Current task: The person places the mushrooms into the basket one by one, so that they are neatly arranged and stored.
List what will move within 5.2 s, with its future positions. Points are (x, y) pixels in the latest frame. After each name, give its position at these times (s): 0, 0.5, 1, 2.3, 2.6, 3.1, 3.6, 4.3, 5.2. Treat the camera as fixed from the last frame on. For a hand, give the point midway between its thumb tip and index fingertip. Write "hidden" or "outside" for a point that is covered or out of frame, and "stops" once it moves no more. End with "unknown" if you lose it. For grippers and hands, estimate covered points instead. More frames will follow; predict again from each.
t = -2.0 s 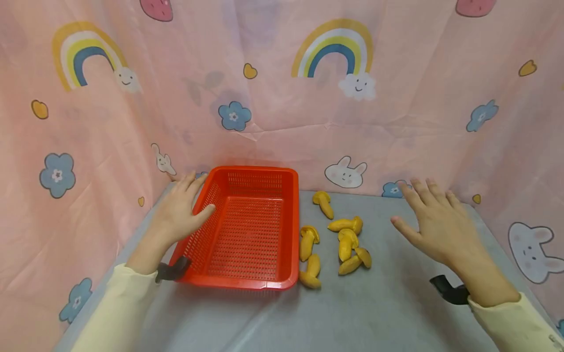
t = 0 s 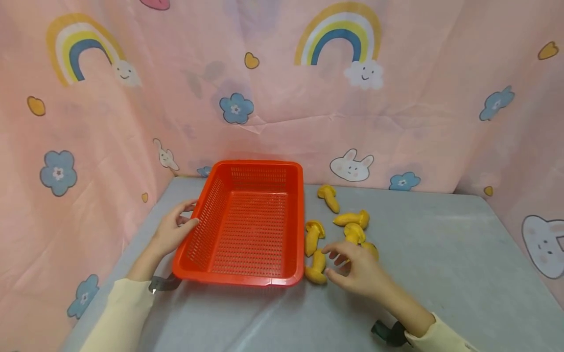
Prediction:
yellow mushroom: (316, 269) (315, 270) (316, 269) (318, 264) (322, 254) (330, 234) (331, 220) (319, 201) (289, 185)
right hand: (332, 261) (324, 271) (322, 273) (326, 268) (332, 258) (342, 239) (343, 225) (329, 205) (300, 189)

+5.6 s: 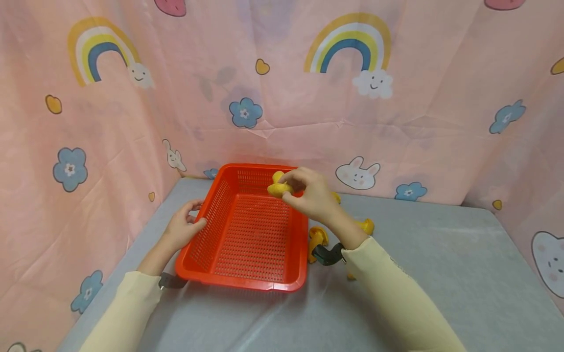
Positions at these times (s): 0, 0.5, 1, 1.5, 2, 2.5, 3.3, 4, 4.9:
yellow mushroom: (279, 186) (258, 181) (240, 179) (235, 183) (241, 194) (243, 200) (243, 206) stops
right hand: (290, 189) (269, 185) (251, 182) (244, 184) (248, 194) (251, 201) (250, 208) (251, 207) (244, 183)

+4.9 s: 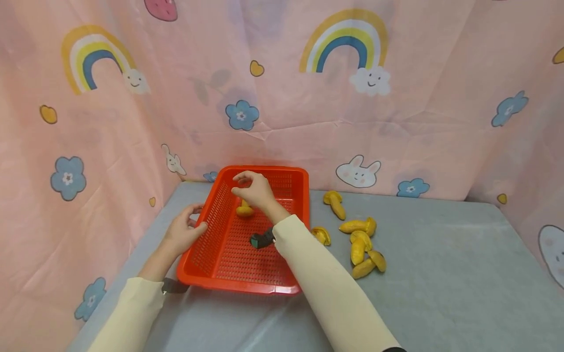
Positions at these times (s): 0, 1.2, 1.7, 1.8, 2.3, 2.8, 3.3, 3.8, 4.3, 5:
right hand: (242, 185) (263, 179) (283, 183) (287, 185) (309, 199) (323, 215) (325, 224) (325, 228) (324, 228) (332, 210)

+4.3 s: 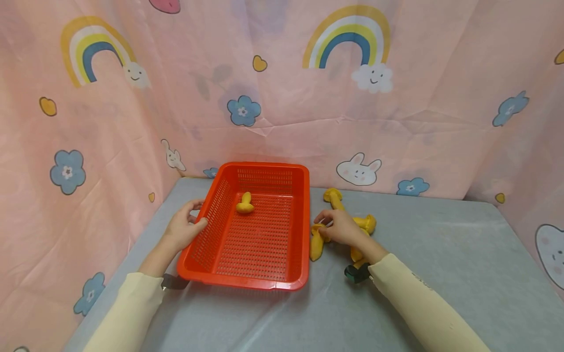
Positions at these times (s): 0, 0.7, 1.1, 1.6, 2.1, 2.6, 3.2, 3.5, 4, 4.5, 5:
yellow mushroom: (317, 242) (324, 224) (324, 211) (314, 197) (290, 190) (268, 187) (257, 195) (258, 197) (261, 203) stops
right hand: (325, 226) (333, 208) (334, 195) (322, 181) (299, 174) (277, 171) (265, 179) (266, 183) (269, 188) (271, 193) (272, 196)

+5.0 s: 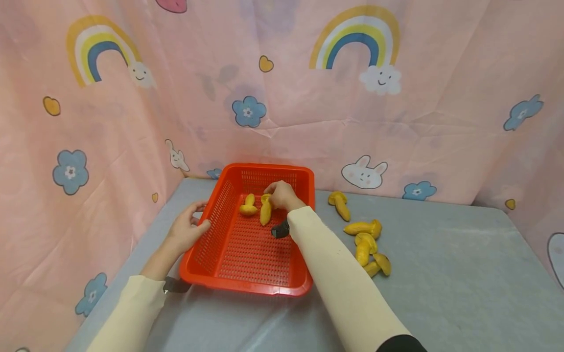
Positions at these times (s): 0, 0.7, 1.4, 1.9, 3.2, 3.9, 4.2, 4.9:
right hand: (276, 198) (272, 195) (266, 182) (276, 179) (329, 184) (341, 192) stops

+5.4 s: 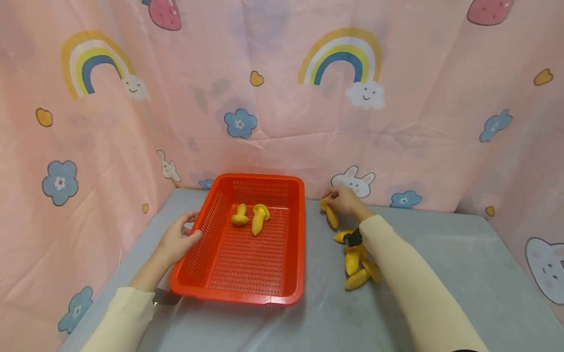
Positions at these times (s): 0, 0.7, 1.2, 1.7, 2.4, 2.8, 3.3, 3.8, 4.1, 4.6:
yellow mushroom: (330, 213) (325, 204) (316, 198) (299, 199) (284, 210) (280, 215) (279, 219) stops
right hand: (333, 199) (331, 190) (322, 185) (307, 186) (290, 196) (285, 201) (283, 207) stops

